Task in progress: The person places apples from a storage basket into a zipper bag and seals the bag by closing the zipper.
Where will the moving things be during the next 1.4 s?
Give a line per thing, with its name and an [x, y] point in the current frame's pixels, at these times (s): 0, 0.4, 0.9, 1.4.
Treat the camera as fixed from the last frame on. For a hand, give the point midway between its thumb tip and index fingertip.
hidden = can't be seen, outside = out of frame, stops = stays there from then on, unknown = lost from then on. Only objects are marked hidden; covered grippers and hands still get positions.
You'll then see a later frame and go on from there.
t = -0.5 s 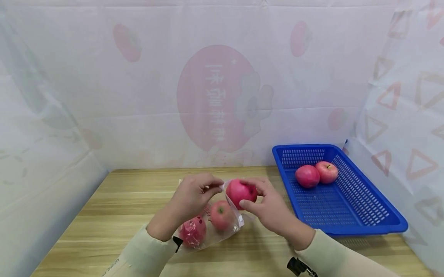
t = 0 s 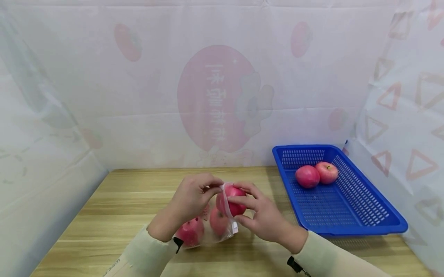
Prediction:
red apple: [231, 201] [228, 205] [219, 206] [207, 207]

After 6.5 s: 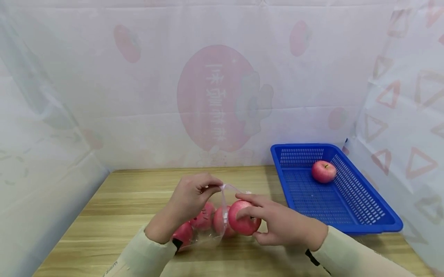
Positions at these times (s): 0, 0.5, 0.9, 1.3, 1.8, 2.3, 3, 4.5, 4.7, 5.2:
red apple: [244, 218] [240, 211] [236, 202] [233, 198] [218, 202] stops
left hand: [216, 188] [217, 190] [218, 191] [219, 188] [216, 184] [217, 185] [219, 187] [220, 201] [220, 202] [216, 188]
right hand: [241, 226] [236, 207] [232, 194] [232, 193] [232, 200] [215, 207] [211, 229] unknown

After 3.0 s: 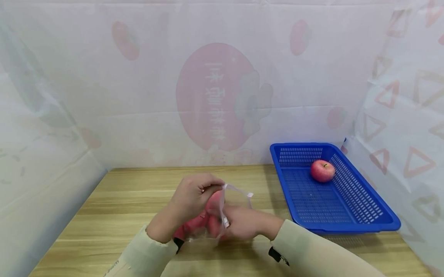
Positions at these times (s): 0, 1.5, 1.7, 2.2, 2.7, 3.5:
red and yellow apple: [322, 171] hidden hidden hidden [317, 182] hidden
left hand: [218, 186] [219, 200] [220, 201] [215, 187] [212, 179] unknown

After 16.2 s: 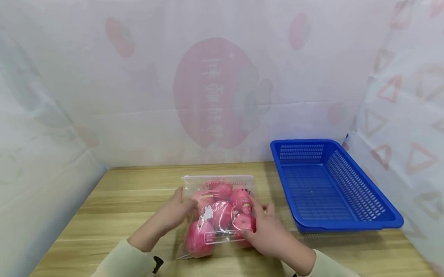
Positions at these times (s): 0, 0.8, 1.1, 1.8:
clear zipper bag: [219, 215] [219, 206] [219, 206] [223, 197]
right hand: [237, 209] [221, 220] [221, 214] [223, 202]

